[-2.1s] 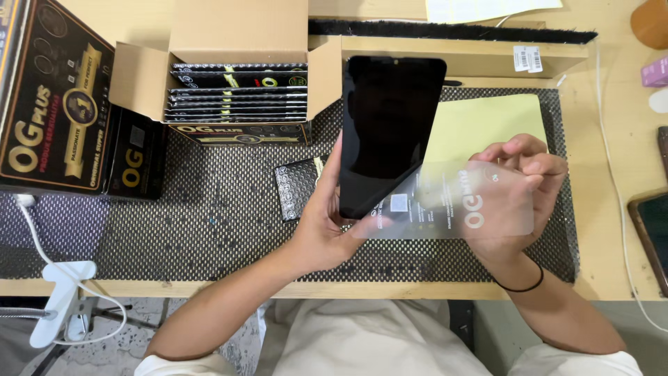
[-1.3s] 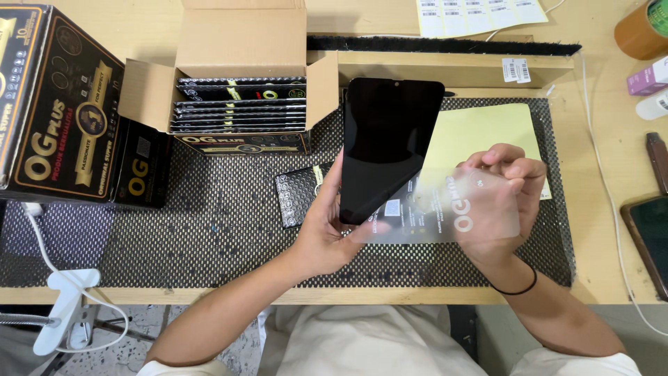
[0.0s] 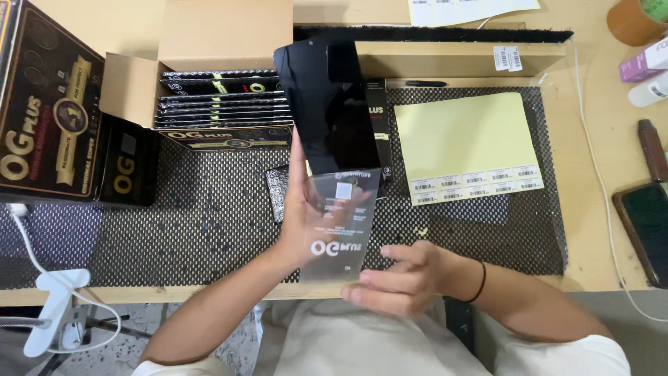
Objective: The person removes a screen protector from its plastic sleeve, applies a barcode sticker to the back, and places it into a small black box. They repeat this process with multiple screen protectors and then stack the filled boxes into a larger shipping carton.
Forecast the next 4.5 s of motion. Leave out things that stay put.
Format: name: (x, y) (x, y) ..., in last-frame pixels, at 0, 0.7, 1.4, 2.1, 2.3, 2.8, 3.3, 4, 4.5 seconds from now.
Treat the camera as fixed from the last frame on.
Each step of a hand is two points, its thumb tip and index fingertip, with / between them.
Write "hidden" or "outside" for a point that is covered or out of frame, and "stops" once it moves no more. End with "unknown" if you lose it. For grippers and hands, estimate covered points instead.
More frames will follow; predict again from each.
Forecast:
phone screen with yellow back: (331, 113) (306, 108) (301, 104) (310, 106) (347, 116) (393, 156) (399, 165) (392, 163) (359, 129)
left hand: (360, 203)/(297, 134) (344, 194)/(271, 137) (343, 190)/(265, 128) (348, 191)/(277, 125) (362, 205)/(314, 129) (384, 223)/(369, 159) (387, 229)/(378, 169) (385, 229)/(371, 166) (357, 192)/(329, 130)
right hand: (348, 293)/(356, 298) (350, 321)/(347, 326) (365, 331)/(367, 330) (501, 288)/(499, 270) (497, 285)/(493, 269) (494, 182)/(498, 181) (474, 144)/(472, 148) (494, 114)/(487, 113) (391, 200)/(375, 197)

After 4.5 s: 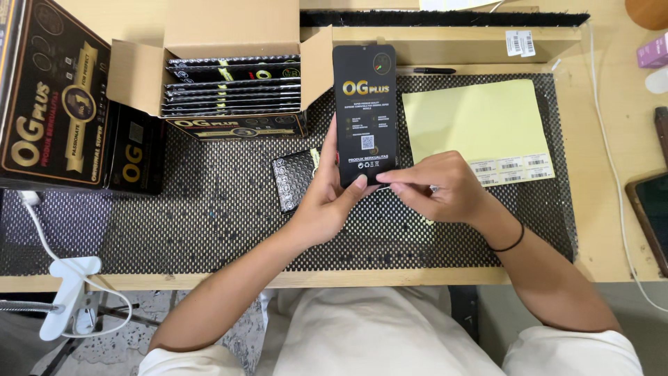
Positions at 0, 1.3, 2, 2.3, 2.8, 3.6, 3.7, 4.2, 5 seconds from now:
phone screen with yellow back: (366, 115) (417, 156) (403, 137) (391, 149) (393, 153) (379, 171) (380, 172) (402, 148) (368, 140)
left hand: (364, 180)/(336, 116) (383, 222)/(392, 159) (379, 204)/(372, 145) (385, 188)/(383, 177) (383, 194)/(378, 187) (369, 184)/(359, 213) (366, 183)/(358, 215) (398, 244)/(379, 150) (376, 197)/(362, 134)
right hand: (398, 187)/(382, 185) (466, 122)/(454, 107) (403, 167)/(399, 167) (396, 173)/(393, 175) (400, 176)/(394, 177) (390, 188)/(387, 186) (393, 190)/(389, 188) (393, 187)/(399, 170) (411, 176)/(395, 160)

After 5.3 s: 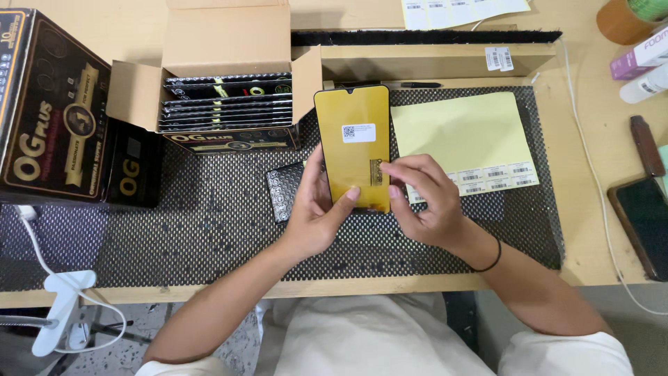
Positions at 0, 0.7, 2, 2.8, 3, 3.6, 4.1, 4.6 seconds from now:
phone screen with yellow back: (355, 149) (349, 163) (346, 168) (342, 164) (341, 164) (350, 171) (346, 171) (356, 176)
white barcode sticker: (492, 59) (492, 59) (487, 69) (392, 177) (395, 183) (389, 186) (392, 180) (373, 190)
left hand: (357, 195)/(332, 137) (361, 196)/(337, 159) (365, 199)/(339, 165) (319, 172)/(330, 163) (316, 171)/(330, 163) (328, 173)/(343, 172) (319, 172)/(345, 169) (330, 179)/(351, 176)
right hand: (394, 189)/(383, 170) (414, 144)/(410, 131) (479, 100)/(516, 61) (387, 193)/(411, 159) (386, 196)/(400, 171) (393, 195)/(390, 171) (393, 191)/(397, 176) (378, 191)/(373, 179)

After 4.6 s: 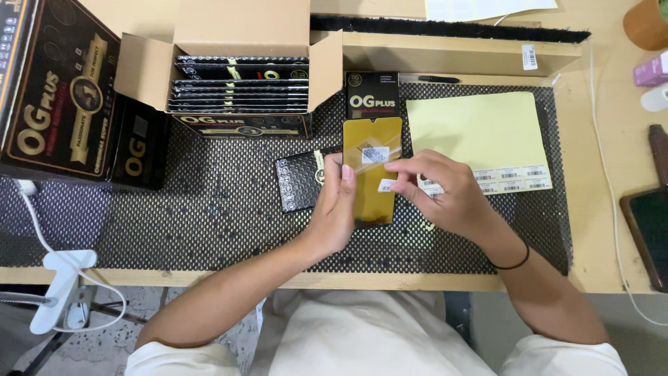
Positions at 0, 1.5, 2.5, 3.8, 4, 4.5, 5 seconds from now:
phone screen with yellow back: (372, 171) (382, 182) (446, 125) (445, 111) (448, 111) hidden hidden
black OG Plus bubble sleeve: (303, 180) (303, 180) (328, 179) (325, 178) (323, 179) (329, 177) (342, 174)
white barcode sticker: (387, 186) (386, 189) (450, 128) (449, 119) (452, 119) hidden hidden
left hand: (345, 172)/(365, 170) (350, 187)/(369, 176) (383, 221)/(363, 148) (388, 204)/(352, 136) (387, 203)/(351, 138) (380, 201)/(351, 139) (324, 155)/(338, 147)
right hand: (392, 187)/(388, 174) (373, 204)/(379, 165) (485, 121)/(507, 92) (487, 131)/(526, 107) (490, 130)/(530, 105) (389, 196)/(384, 169) (411, 172)/(416, 145)

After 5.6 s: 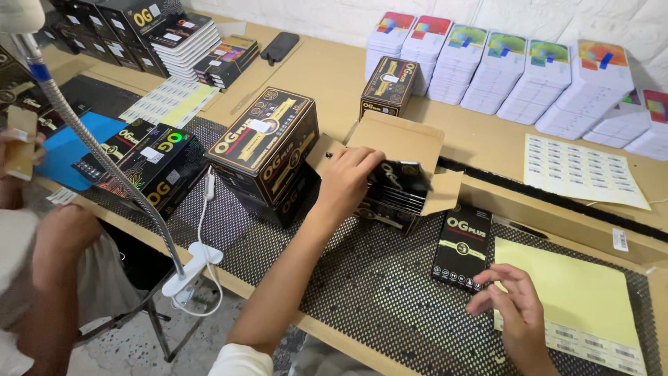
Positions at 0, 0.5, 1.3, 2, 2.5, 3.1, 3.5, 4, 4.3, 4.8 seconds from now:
black OG Plus bubble sleeve: (461, 247) (461, 247) (461, 247) (500, 264) (475, 267) (462, 258) (477, 259) (478, 253) (475, 254) (464, 242)
phone screen with yellow back: hidden hidden hidden hidden hidden hidden (510, 274) (552, 264) (618, 273) (501, 309)
left hand: (360, 175)/(382, 163) (402, 197)/(399, 192) (452, 276)/(446, 243) (443, 261)/(472, 249) (457, 310)/(473, 241) (444, 292)/(474, 249) (452, 297)/(480, 251) (454, 291)/(473, 243) (454, 293)/(464, 247) (472, 323)/(493, 294)
right hand: (495, 292)/(490, 275) (485, 292)/(478, 280) (482, 284)/(491, 270) (532, 275)/(543, 257) (512, 289)/(501, 280) (493, 286)/(487, 280) (509, 284)/(505, 289) (626, 274)/(600, 277) outside (532, 280)/(521, 291)

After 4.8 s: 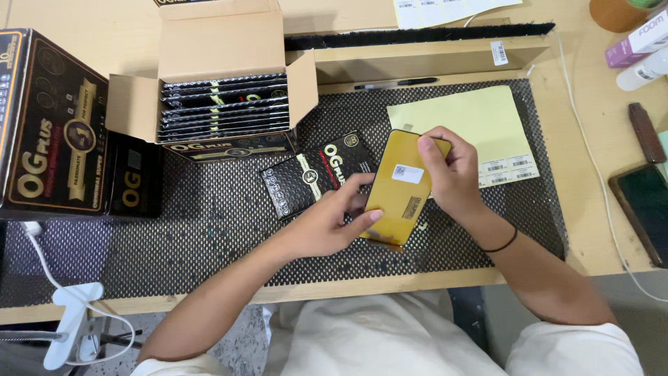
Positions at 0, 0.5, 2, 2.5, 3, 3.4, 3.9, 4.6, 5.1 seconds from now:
phone screen with yellow back: (405, 188) (344, 130) (377, 109) (370, 111) (369, 112) (367, 111) (370, 112) (354, 135) (357, 139)
left hand: (379, 222)/(390, 182) (351, 183)/(333, 138) (362, 201)/(376, 204) (378, 200)/(375, 193) (379, 200)/(370, 189) (367, 203)/(375, 205) (365, 213)/(378, 208) (371, 207)/(370, 223) (370, 210)/(365, 234)
right hand: (423, 145)/(418, 161) (386, 186)/(375, 181) (398, 180)/(386, 167) (386, 183)/(376, 168) (381, 185)/(372, 170) (394, 181)/(384, 164) (399, 182)/(387, 165) (382, 205)/(370, 191) (389, 210)/(377, 196)

